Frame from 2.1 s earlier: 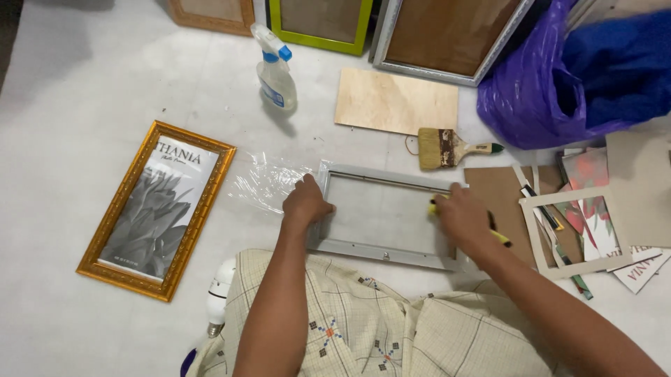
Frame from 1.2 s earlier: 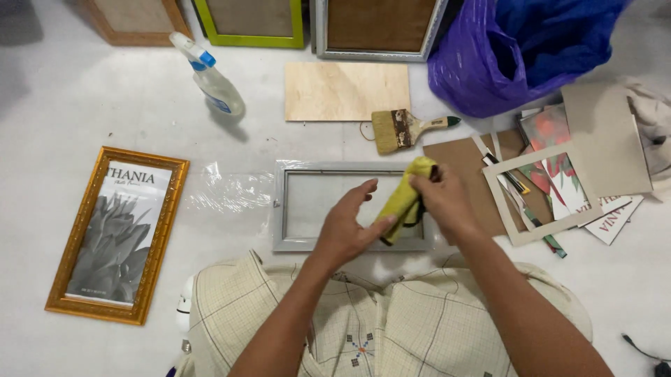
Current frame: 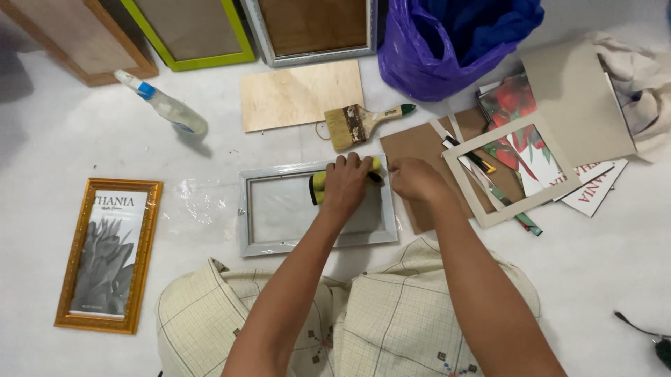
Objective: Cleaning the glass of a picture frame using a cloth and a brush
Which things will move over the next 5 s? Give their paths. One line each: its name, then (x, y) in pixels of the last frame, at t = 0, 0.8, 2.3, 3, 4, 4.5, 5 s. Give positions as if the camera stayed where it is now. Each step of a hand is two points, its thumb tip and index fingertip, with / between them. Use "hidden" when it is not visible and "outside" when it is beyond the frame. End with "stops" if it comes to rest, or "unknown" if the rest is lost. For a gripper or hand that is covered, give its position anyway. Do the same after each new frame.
yellow cloth with black trim: (344, 180) (334, 189) (315, 229) (308, 200) (295, 196) (292, 227) (297, 191)
left hand: (362, 173)/(366, 160) (362, 186)/(361, 172) (341, 225)/(348, 219) (336, 187)/(342, 176) (316, 184)/(319, 175) (316, 225)/(322, 222) (320, 182)/(323, 177)
right hand: (398, 174)/(390, 173) (397, 165)/(394, 159) (381, 203)/(375, 188) (364, 217)/(367, 209) (361, 230)/(356, 192) stops

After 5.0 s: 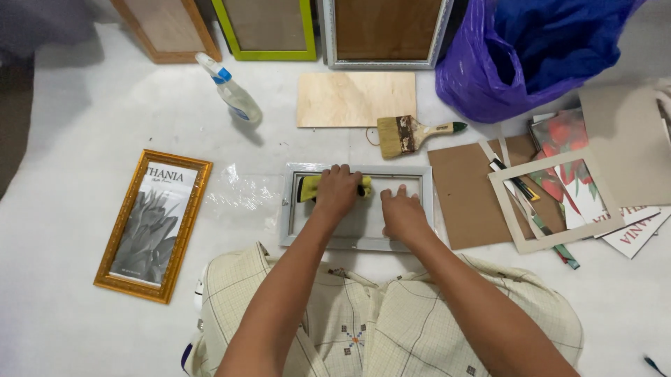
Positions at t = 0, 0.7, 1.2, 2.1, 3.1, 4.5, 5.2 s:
yellow cloth with black trim: (330, 186) (374, 204) (400, 192) (378, 220) (386, 209) stops
left hand: (354, 180)/(357, 177) (360, 234)/(356, 196) (299, 201)/(278, 182) (296, 206)/(289, 195) (321, 200)/(293, 181) (325, 191)/(327, 185) (308, 192)/(309, 182)
right hand: (390, 229)/(390, 192) (361, 197)/(369, 187) (387, 196)/(386, 178) (347, 225)/(333, 189) (362, 207)/(359, 179) (358, 210)/(355, 178) (356, 209)/(353, 179)

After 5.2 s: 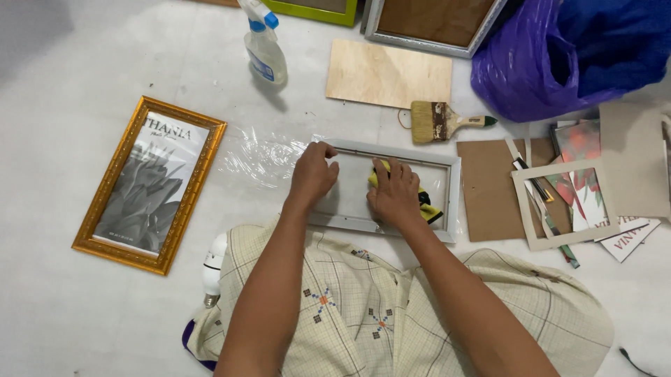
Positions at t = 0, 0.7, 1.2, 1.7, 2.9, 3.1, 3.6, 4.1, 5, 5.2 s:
yellow cloth with black trim: (405, 192) (385, 201) (361, 167) (364, 170) (373, 188) (411, 185) (369, 193) (418, 200) (367, 195) (341, 188)
left hand: (334, 167)/(334, 157) (313, 144)/(293, 134) (310, 175)/(305, 170) (309, 174)/(305, 162) (316, 177)/(305, 161) (311, 177)/(304, 163) (312, 177)/(304, 161) stops
right hand: (374, 191)/(376, 159) (358, 207)/(352, 188) (333, 167)/(326, 151) (337, 179)/(331, 177) (354, 197)/(341, 184) (400, 208)/(386, 202) (342, 207)/(329, 191) (393, 206)/(381, 191) (357, 176)/(365, 172) (331, 177)/(337, 162)

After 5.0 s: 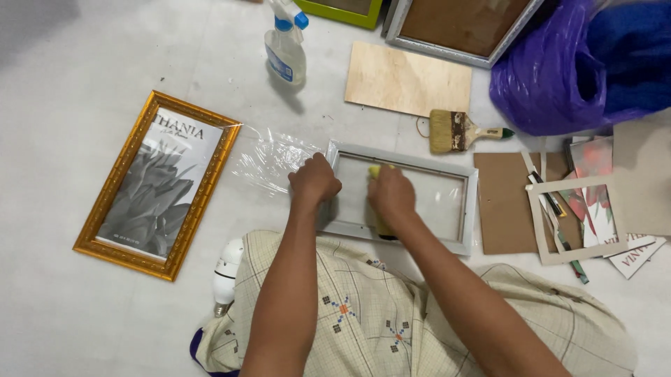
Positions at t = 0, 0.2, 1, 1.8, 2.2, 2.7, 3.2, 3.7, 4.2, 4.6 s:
yellow cloth with black trim: (383, 202) (358, 195) (363, 197) (450, 227) (405, 226) (460, 223) (447, 197) (414, 185) (406, 208) (398, 191)
left hand: (330, 183)/(320, 167) (334, 182)/(319, 167) (330, 183)/(320, 168) (329, 180)/(319, 165) (326, 182)/(315, 164) (390, 190)/(361, 165) (430, 214)/(438, 183) (424, 191)/(445, 166) (430, 221)/(435, 207) (425, 204)/(428, 193)
right hand: (373, 183)/(381, 178) (349, 183)/(354, 168) (353, 184)/(358, 176) (445, 213)/(449, 211) (390, 209)/(392, 202) (466, 196)/(469, 198) (465, 186)/(474, 172) (498, 172)/(493, 166) (485, 183)/(470, 176) (459, 198)/(450, 181)

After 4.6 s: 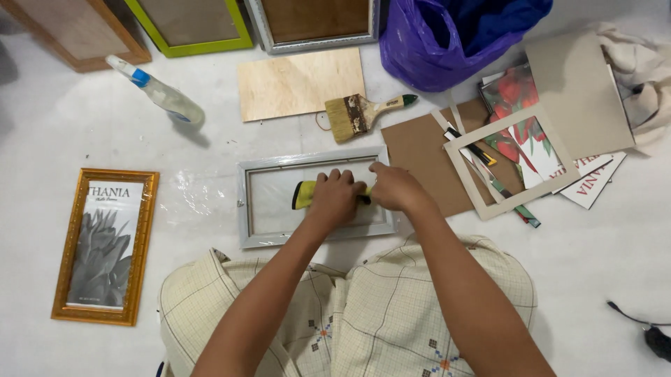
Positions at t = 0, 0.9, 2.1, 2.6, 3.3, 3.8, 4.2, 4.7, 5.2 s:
yellow cloth with black trim: (328, 195) (312, 192) (299, 177) (289, 225) (321, 206) (347, 198) (350, 178) (319, 197) (286, 191)
left hand: (359, 199)/(360, 188) (341, 196)/(342, 184) (324, 169)/(327, 161) (306, 216)/(314, 212) (328, 187)/(313, 174) (228, 166)/(229, 165) (207, 165)/(207, 167) (206, 165)/(207, 165) (212, 166)/(213, 166)
right hand: (376, 187)/(373, 171) (377, 203)/(371, 190) (374, 204)/(373, 196) (369, 207)/(372, 196) (343, 204)/(355, 186) (347, 209)/(340, 192) (341, 185)/(330, 168) (313, 203)/(302, 184) (281, 201)/(271, 184)

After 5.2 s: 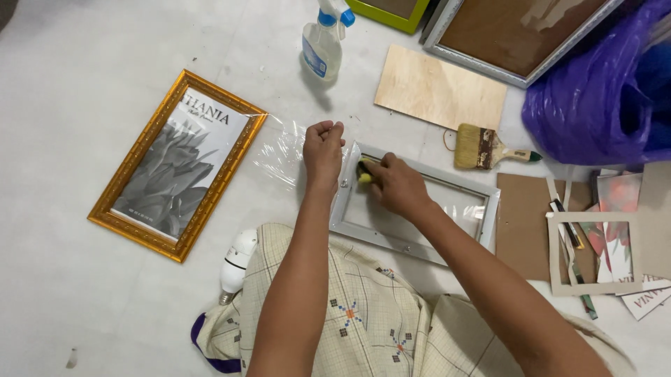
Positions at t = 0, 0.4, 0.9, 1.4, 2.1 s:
yellow cloth with black trim: (382, 180) (435, 240) (501, 221) (462, 192) (432, 120)
left hand: (341, 126)/(333, 125) (346, 128)/(339, 127) (379, 146)/(384, 148) (444, 199)/(435, 193) (441, 109)/(380, 91)
right hand: (374, 188)/(368, 167) (420, 237)/(410, 218) (519, 197)/(513, 196) (483, 192)/(484, 190) (466, 199)/(460, 198)

